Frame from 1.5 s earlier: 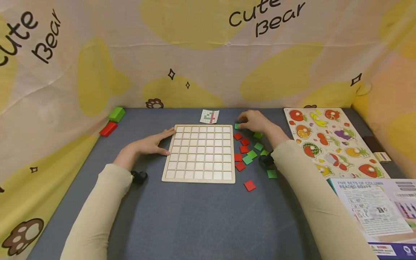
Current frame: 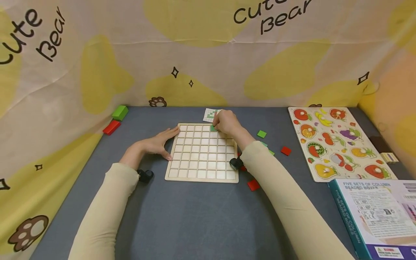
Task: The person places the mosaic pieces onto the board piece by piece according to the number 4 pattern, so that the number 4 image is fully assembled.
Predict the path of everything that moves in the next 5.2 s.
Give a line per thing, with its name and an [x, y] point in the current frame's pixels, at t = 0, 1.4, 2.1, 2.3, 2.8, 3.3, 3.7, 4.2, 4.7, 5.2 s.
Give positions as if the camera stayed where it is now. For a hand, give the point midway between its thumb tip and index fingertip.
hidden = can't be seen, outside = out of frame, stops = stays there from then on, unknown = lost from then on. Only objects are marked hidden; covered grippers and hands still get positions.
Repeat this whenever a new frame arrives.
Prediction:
teal green square tile: [263, 146] [263, 146] [262, 144] [262, 143] [219, 136] [214, 136] [204, 132] stops
right hand: [211, 127] [259, 145] [260, 144] [260, 143] [228, 130] [211, 138] [200, 133] [200, 132] [231, 122] [259, 135]

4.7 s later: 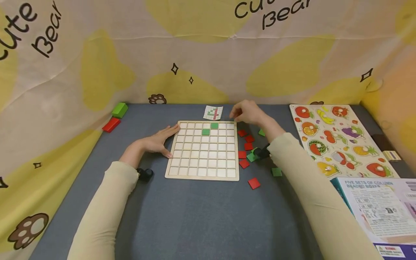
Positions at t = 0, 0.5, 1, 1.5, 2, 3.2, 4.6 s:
light green square tile: [262, 133] [262, 133] [257, 126] [208, 128] [196, 138] stops
light green square tile: [255, 151] [255, 151] [255, 151] [255, 151] [255, 151] [255, 151] [197, 142]
right hand: [231, 120] [259, 133] [254, 126] [205, 128] [193, 136] [251, 147] [195, 142]

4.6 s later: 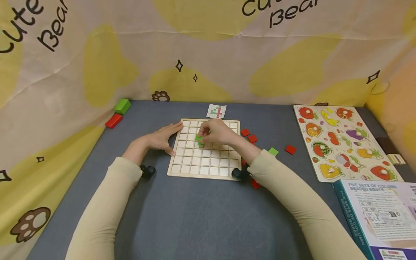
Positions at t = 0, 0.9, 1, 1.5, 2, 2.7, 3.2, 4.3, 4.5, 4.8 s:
light green square tile: [200, 140] [190, 144] stops
teal green square tile: [255, 156] [255, 156] [255, 156] [255, 156] [255, 156] [256, 156] [225, 144] [188, 152] stops
right hand: [198, 140] [188, 143] [189, 141] [231, 142] [252, 158] [255, 157] [222, 144] [185, 151] [186, 150] [208, 140]

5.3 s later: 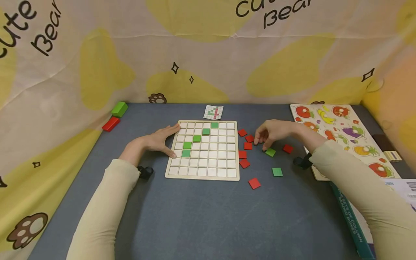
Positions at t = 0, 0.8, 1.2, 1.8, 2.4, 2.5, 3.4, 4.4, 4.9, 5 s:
light green square tile: [270, 152] [271, 149] [240, 138] [195, 150] stops
teal green square tile: [277, 172] [277, 172] [277, 172] [277, 172] [277, 172] [277, 172] [277, 172] [248, 157] [210, 149] [207, 149]
right hand: [257, 147] [270, 149] [237, 139] [191, 148] [193, 151] [195, 148] [273, 168] [247, 158] [208, 147] [205, 147]

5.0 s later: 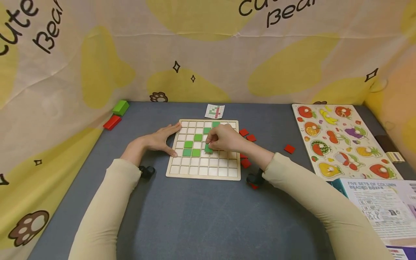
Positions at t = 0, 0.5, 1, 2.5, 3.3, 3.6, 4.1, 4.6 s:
red square tile: [244, 132] [244, 132] hidden [244, 131] [215, 130] stops
right hand: [206, 147] [202, 152] [212, 140] [242, 129] [213, 128] [213, 130] [230, 126] [249, 138]

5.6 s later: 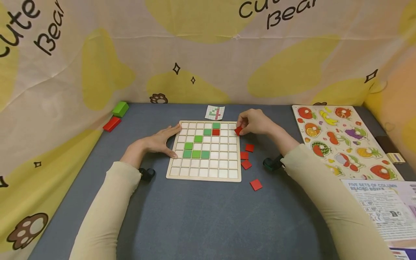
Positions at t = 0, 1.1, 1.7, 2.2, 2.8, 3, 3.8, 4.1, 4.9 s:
red square tile: [239, 130] [215, 140] stops
red square tile: [250, 148] [250, 148] [250, 148] [250, 148] [243, 133] [232, 130] [215, 147] stops
right hand: [237, 131] [212, 140] [242, 140] [246, 148] [241, 134] [229, 129] [214, 145] [229, 145] [242, 154]

